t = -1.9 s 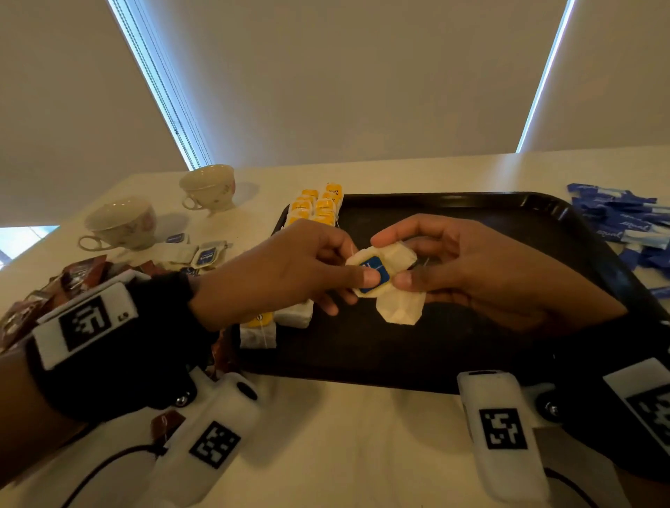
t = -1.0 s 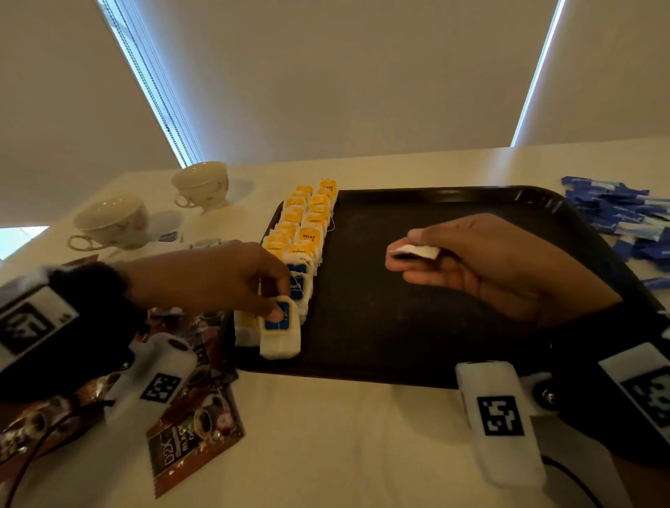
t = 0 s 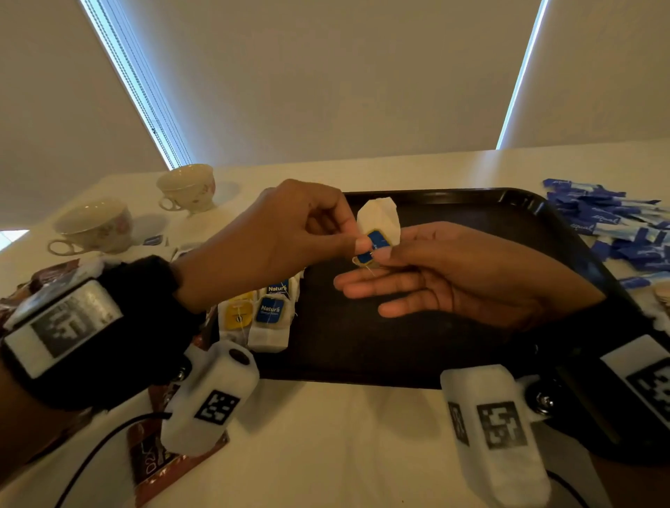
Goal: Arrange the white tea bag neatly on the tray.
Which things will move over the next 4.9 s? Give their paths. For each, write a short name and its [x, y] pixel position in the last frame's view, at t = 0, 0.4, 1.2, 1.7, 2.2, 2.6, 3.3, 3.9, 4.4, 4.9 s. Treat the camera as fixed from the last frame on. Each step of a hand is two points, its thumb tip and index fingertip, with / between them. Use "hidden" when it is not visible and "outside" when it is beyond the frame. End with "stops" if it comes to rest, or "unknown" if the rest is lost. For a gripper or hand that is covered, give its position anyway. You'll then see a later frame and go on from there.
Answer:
white tea bag with blue tag: [378, 224] [377, 241] [392, 195] [391, 238] [419, 296] [423, 231] [384, 275] [385, 268] [413, 209] [412, 201]
left hand: [378, 239]/[366, 237] [379, 262]/[367, 234] [420, 242]/[414, 249] [340, 150]/[346, 181] [375, 129]/[375, 157] [420, 286]/[414, 302] [359, 276]/[365, 287] [385, 231]/[421, 225] [394, 186]/[412, 157] [404, 181]/[407, 157]
right hand: [375, 249]/[346, 256] [382, 220]/[349, 245] [404, 186]/[360, 208] [400, 229]/[371, 207] [367, 260]/[358, 266] [417, 200]/[405, 188] [386, 237]/[357, 243] [375, 248]/[369, 254] [414, 184]/[404, 178] [430, 180]/[407, 165]

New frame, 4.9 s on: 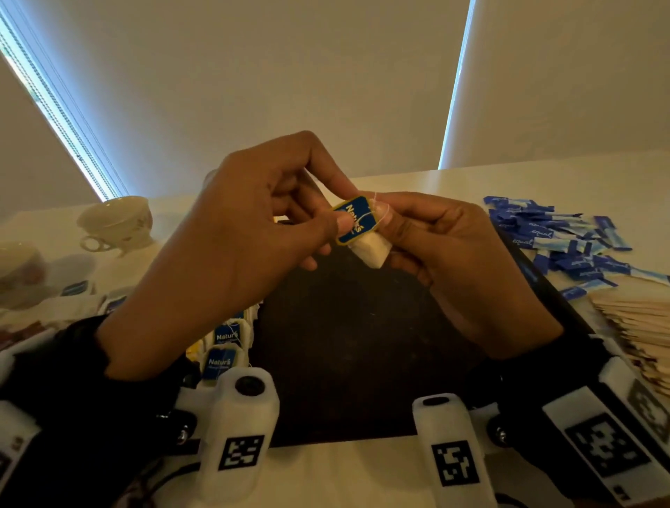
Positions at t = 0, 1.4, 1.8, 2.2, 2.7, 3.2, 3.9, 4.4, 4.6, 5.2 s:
white tea bag with blue tag: [365, 239] [365, 253] [360, 243] [356, 249] [326, 239] [333, 245] [230, 346] [220, 384] [211, 395] [235, 384]
left hand: [356, 218]/[356, 194] [351, 215]/[343, 230] [342, 206]/[339, 228] [348, 210]/[337, 221] [315, 199]/[307, 207] [329, 208]/[319, 212] [236, 333]/[219, 328] [229, 375]/[216, 358] [216, 392]/[219, 341] [235, 393]/[255, 382]
right hand: [382, 216]/[358, 199] [367, 228]/[348, 218] [367, 219]/[338, 200] [377, 230]/[354, 205] [360, 232]/[343, 225] [360, 235]/[339, 231] [358, 224]/[343, 225] [331, 275]/[321, 280] [308, 390]/[307, 385] [335, 420]/[325, 421]

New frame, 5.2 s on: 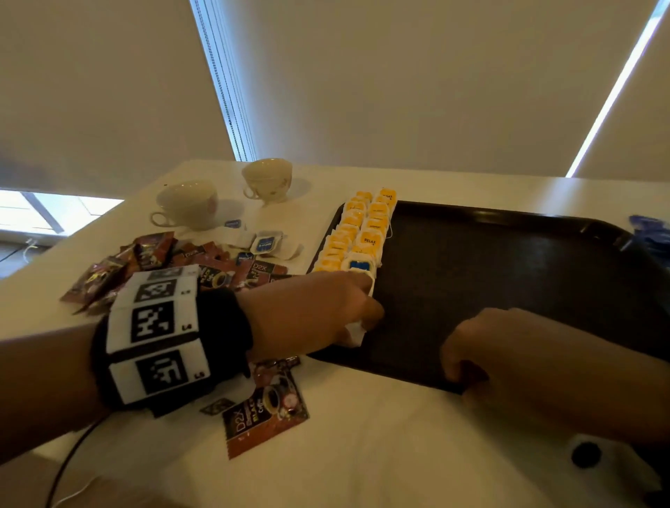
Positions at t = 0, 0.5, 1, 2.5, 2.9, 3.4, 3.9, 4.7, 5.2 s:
white tea bag with blue tag: [266, 244] [266, 244] [270, 244] [426, 229] [486, 257] [470, 260] [481, 248] stops
white tea bag: [287, 249] [287, 249] [287, 249] [287, 249] [304, 241] [427, 233] [489, 252] [483, 258] [486, 258]
white tea bag with blue tag: [239, 239] [239, 239] hidden hidden hidden hidden hidden [261, 202] [243, 175]
left hand: [357, 331]/[371, 328] [369, 333]/[388, 313] [267, 248]/[281, 234] [312, 248]/[309, 233] [309, 238]/[317, 230] [408, 214]/[423, 227] [396, 182]/[410, 166] [274, 204]/[258, 208] [244, 183]/[250, 180]
right hand: [448, 375]/[435, 374] [453, 383]/[428, 373] [451, 382]/[421, 370] [426, 202]/[393, 206] [487, 229]/[450, 228] [471, 220]/[434, 236] [462, 237]/[439, 236] [458, 253]/[440, 240] [459, 253]/[442, 242]

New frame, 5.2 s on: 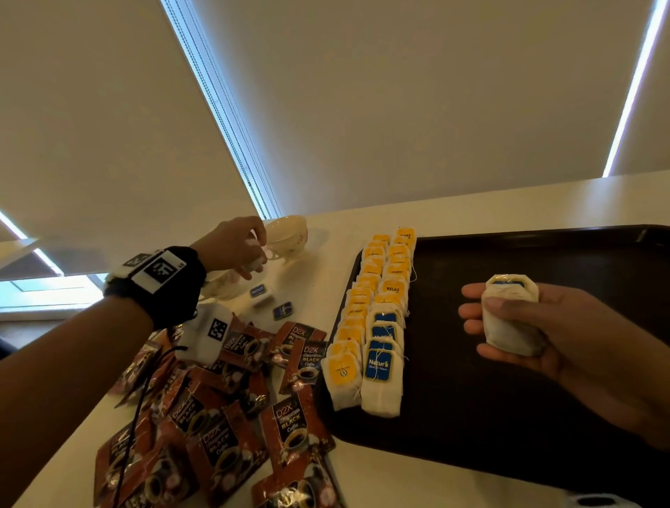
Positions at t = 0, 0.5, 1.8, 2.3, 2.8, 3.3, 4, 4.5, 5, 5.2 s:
white tea bag with blue tag: [511, 299] [521, 301] [520, 161] [595, 97] [587, 117] [592, 120] [553, 154] [557, 159] [601, 111] [646, 79]
white tea bag: [512, 319] [528, 327] [541, 167] [624, 97] [615, 118] [621, 121] [579, 153] [583, 159] [623, 114] outside
white tea bag with blue tag: [254, 245] [292, 181] [463, 223] [503, 154] [476, 152] [481, 139] [462, 181] [505, 220] [541, 158] [548, 120]
left hand: [258, 251]/[263, 248] [313, 161]/[350, 179] [501, 253]/[494, 199] [517, 202]/[530, 208] [496, 166]/[501, 162] [507, 145]/[521, 132] [474, 149]/[517, 155] [510, 219]/[518, 141] [561, 191]/[526, 239] [528, 252]/[514, 281]
right hand: [485, 301]/[463, 291] [491, 293]/[465, 283] [451, 199]/[459, 191] [524, 122]/[526, 136] [509, 151]/[526, 161] [517, 164]/[506, 155] [482, 175]/[541, 202] [487, 190]/[541, 213] [525, 119]/[564, 162] [567, 80]/[598, 119]

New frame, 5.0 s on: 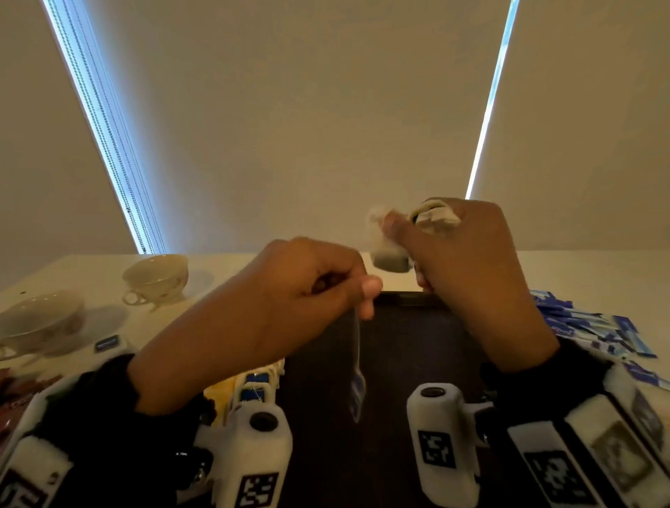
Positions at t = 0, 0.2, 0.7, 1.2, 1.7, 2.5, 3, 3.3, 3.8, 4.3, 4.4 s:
white tea bag with blue tag: [430, 211] [453, 196] [416, 247] [405, 268] [424, 246] [436, 229] [424, 228] [410, 238] [401, 251] [395, 260] [427, 242]
white tea bag: [440, 218] [466, 205] [431, 252] [417, 270] [438, 250] [450, 234] [440, 232] [425, 243] [416, 256] [409, 263] [441, 244]
white tea bag with blue tag: [389, 240] [396, 209] [377, 296] [372, 299] [386, 276] [393, 257] [375, 251] [369, 262] [359, 291] [256, 413] [204, 468]
left hand: [399, 272]/[376, 309] [382, 318]/[371, 344] [352, 294]/[364, 300] [375, 256]/[380, 191] [359, 217]/[365, 208] [361, 238]/[360, 238] [348, 235]/[346, 240] [357, 245]/[356, 248] [365, 263]/[369, 245] [257, 380]/[260, 367] [216, 418]/[219, 415]
right hand: [381, 206]/[408, 244] [407, 183]/[427, 217] [377, 271]/[418, 299] [357, 284]/[397, 306] [377, 252]/[427, 289] [386, 228]/[424, 273] [378, 229]/[392, 265] [358, 236]/[402, 292] [346, 268]/[397, 302] [346, 280]/[340, 311] [375, 253]/[363, 288]

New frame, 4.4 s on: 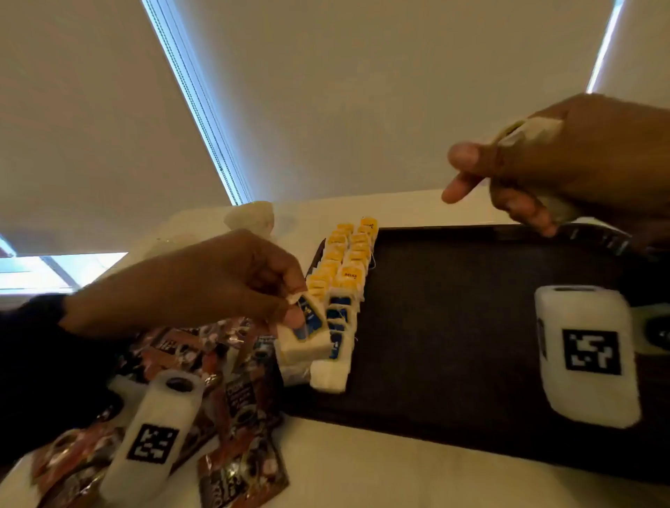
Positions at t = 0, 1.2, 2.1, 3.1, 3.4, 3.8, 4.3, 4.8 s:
white tea bag with blue tag: [518, 133] [431, 382] [412, 443] [414, 441] [421, 447] [491, 407] [488, 398] [444, 431]
white tea bag: [537, 133] [445, 379] [425, 446] [428, 444] [436, 448] [517, 412] [514, 403] [467, 435]
white tea bag with blue tag: [303, 329] [294, 360] [292, 373] [295, 345] stops
white tea bag with blue tag: [223, 278] [223, 278] [223, 278] [223, 278] [223, 278] [223, 286] [228, 292] [241, 333]
left hand: [308, 317]/[310, 316] [308, 364]/[321, 326] [295, 404]/[321, 375] [291, 357]/[309, 339] [217, 255]/[215, 263] [222, 281]/[218, 279] [230, 287]/[215, 288] [249, 327]/[242, 318]
right hand: [454, 150]/[440, 200] [391, 427]/[418, 422] [388, 469]/[374, 427] [389, 457]/[379, 427] [384, 482]/[376, 454] [451, 486]/[421, 410] [439, 456]/[446, 433] [404, 476]/[402, 437]

